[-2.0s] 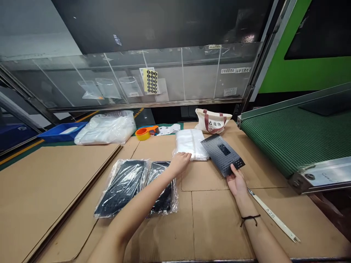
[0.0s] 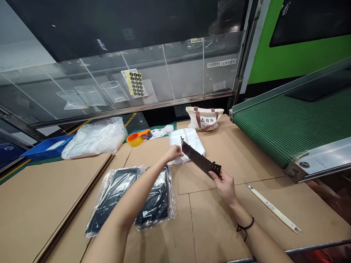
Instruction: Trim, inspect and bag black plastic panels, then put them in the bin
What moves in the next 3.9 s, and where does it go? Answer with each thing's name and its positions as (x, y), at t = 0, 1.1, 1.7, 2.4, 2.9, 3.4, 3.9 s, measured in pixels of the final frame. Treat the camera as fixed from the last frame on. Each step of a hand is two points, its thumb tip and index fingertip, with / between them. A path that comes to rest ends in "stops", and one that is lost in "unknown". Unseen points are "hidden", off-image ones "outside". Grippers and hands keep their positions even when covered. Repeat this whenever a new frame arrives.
black perforated plastic panel: (200, 160) (212, 154) (208, 189) (208, 191) (194, 209) (204, 181) (211, 179)
clear plastic bag: (180, 151) (182, 147) (181, 160) (191, 170) (176, 181) (202, 177) (211, 178)
left hand: (184, 153)/(182, 152) (178, 145)/(176, 146) (183, 162)/(185, 165) (193, 180)/(195, 184) (192, 184)/(197, 179) (205, 205)/(209, 201) (211, 233)/(213, 219)
right hand: (210, 171)/(208, 172) (222, 165)/(219, 164) (227, 199)/(223, 198) (215, 215)/(217, 213) (208, 223)/(206, 221) (206, 217)/(206, 215) (207, 207)/(206, 202)

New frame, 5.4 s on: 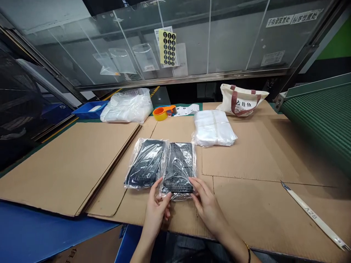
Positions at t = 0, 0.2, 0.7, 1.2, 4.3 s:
left hand: (172, 191)/(161, 179) (170, 192)/(161, 179) (160, 187)/(153, 192) (161, 191)/(153, 196) (211, 195)/(211, 180)
right hand: (195, 193)/(187, 179) (196, 192)/(189, 177) (198, 187)/(192, 186) (197, 190)/(192, 191) (268, 203)/(264, 210)

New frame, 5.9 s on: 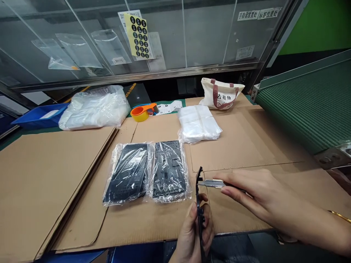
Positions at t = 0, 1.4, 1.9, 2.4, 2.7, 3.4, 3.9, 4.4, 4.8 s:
black perforated plastic panel: (200, 213) (198, 215) (199, 216) (197, 210) (209, 212) (217, 221) (214, 220) (206, 197) (228, 191)
utility knife: (219, 184) (217, 182) (219, 182) (231, 181) (260, 174) (284, 194) stops
left hand: (194, 201)/(206, 198) (192, 206)/(204, 203) (193, 204)/(206, 201) (193, 200)/(195, 196) (185, 197)/(178, 185) (207, 223)/(195, 203) (200, 218)/(188, 197) (190, 204)/(185, 188) (173, 204)/(186, 202)
right hand: (224, 188)/(216, 187) (222, 192)/(218, 188) (224, 189)/(217, 185) (235, 188)/(226, 185) (253, 173)/(250, 168) (230, 183)/(224, 181) (233, 164)/(231, 174) (251, 188)/(232, 189) (262, 182)/(248, 186)

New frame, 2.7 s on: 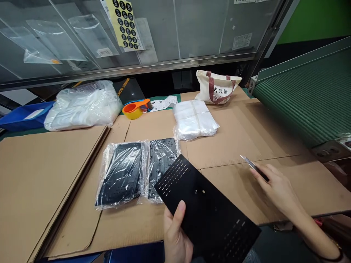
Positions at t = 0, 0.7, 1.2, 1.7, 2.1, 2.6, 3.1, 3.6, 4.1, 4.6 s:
black perforated plastic panel: (206, 212) (215, 221) (211, 220) (203, 197) (225, 191) (224, 192) (224, 190) (224, 191) (223, 190) (208, 199)
utility knife: (258, 170) (285, 197) stops
left hand: (180, 198)/(174, 184) (204, 224)/(191, 202) (197, 219)/(185, 197) (185, 206)/(181, 188) (167, 208)/(182, 204) (173, 196)/(181, 190) (172, 195)/(177, 208) (173, 192)/(177, 200) (170, 192)/(176, 200) (159, 205)/(165, 175)
right hand: (251, 169)/(247, 164) (227, 183)/(221, 181) (230, 162)/(228, 172) (249, 185)/(229, 186) (260, 180)/(245, 183) (261, 176)/(241, 181) (264, 175)/(246, 179) (269, 177)/(247, 185) (268, 177)/(247, 184) (246, 198)/(232, 183)

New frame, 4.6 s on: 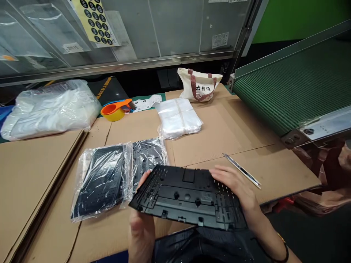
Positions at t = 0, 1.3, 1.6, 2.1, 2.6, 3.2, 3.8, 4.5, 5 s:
black perforated plastic panel: (188, 196) (239, 155) (240, 156) (230, 153) (204, 143) (201, 144) (199, 146) (198, 145) (198, 143)
left hand: (136, 208)/(146, 177) (186, 129)/(179, 122) (181, 135)/(178, 123) (170, 128)/(174, 132) (177, 128)/(175, 129) (168, 126)/(173, 129) (175, 125)/(172, 128) (177, 122)/(174, 125) (169, 112)/(169, 113)
right hand: (223, 190)/(211, 177) (240, 180)/(236, 173) (240, 182)/(236, 182) (232, 177)/(229, 176) (210, 159)/(205, 160) (207, 161)/(204, 167) (205, 161)/(202, 166) (204, 160)/(200, 165) (204, 158)/(200, 164)

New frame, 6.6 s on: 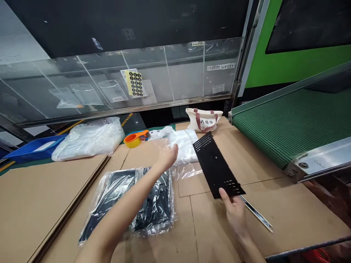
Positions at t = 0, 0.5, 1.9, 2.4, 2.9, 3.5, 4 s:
black perforated plastic panel: (217, 166) (205, 182) (216, 167) (182, 178) (196, 182) (222, 161) (185, 186)
clear plastic bag: (169, 146) (173, 156) (214, 167) (185, 178) (195, 182) (220, 168) (187, 183)
left hand: (175, 147)/(175, 149) (183, 156)/(183, 158) (203, 196)/(209, 178) (207, 209)/(213, 189) (180, 187)/(194, 175) (216, 242)/(213, 252) (178, 200)/(178, 185)
right hand: (219, 188)/(215, 186) (218, 193)/(215, 192) (209, 196)/(207, 196) (197, 211)/(185, 200) (200, 213)/(195, 200) (232, 190)/(221, 179) (199, 212)/(199, 191)

